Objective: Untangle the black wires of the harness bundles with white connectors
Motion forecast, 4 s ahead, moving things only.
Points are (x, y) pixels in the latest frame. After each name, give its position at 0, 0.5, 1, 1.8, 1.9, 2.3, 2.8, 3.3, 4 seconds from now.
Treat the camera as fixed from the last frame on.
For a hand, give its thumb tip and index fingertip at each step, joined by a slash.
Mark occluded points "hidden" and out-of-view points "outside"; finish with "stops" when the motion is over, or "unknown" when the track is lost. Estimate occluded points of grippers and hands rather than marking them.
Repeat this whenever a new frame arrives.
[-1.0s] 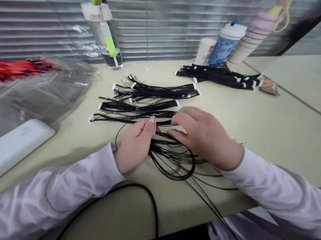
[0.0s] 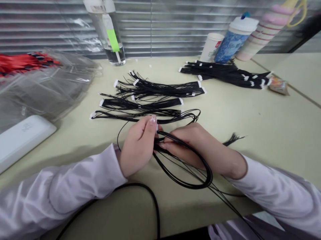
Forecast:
black wire harness with white connector: (168, 155) (166, 154) (175, 149) (173, 153) (173, 153) (174, 154) (170, 144) (167, 147) (167, 155)
left hand: (155, 118)/(158, 130) (157, 118)/(159, 132) (155, 116)/(157, 130) (161, 123)/(159, 139) (161, 123)/(159, 139) (163, 123)/(158, 139) (147, 112)/(152, 125) (148, 113)/(153, 123) (153, 119)/(157, 130)
right hand: (167, 145)/(181, 152) (167, 146)/(173, 151) (273, 73)/(257, 58) (176, 130)/(179, 139) (176, 131)/(179, 140) (172, 133)/(182, 142) (191, 126)/(197, 112) (178, 143)/(192, 153) (166, 149)/(181, 156)

